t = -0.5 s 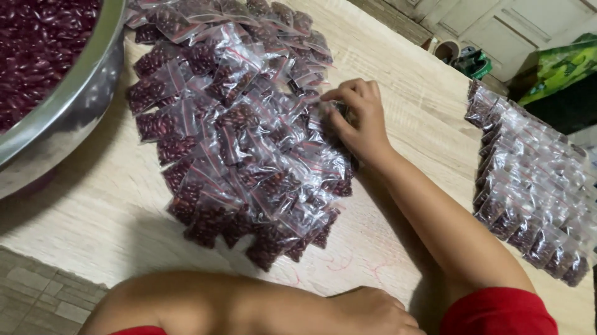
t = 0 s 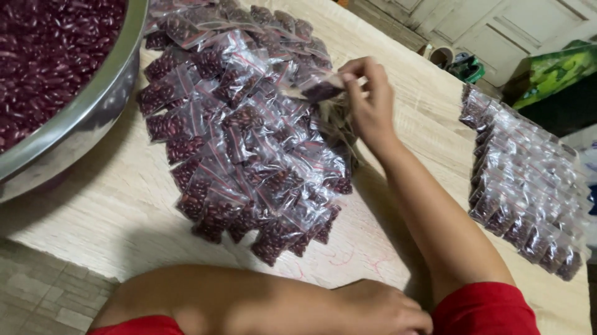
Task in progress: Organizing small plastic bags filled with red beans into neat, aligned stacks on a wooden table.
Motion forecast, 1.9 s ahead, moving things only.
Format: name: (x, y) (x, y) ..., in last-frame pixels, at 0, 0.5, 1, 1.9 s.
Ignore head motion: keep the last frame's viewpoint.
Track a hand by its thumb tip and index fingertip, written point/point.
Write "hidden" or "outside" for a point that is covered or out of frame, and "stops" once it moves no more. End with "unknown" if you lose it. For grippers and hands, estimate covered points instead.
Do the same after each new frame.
small plastic bag of red beans: (321, 88) (418, 260) (411, 253) (481, 123)
left hand: (411, 334)/(424, 331) (433, 291)/(414, 253) (421, 259)/(416, 271) (426, 284)/(427, 283)
right hand: (345, 76)/(343, 77) (431, 237)/(426, 242) (414, 237)/(414, 236) (507, 111)/(490, 110)

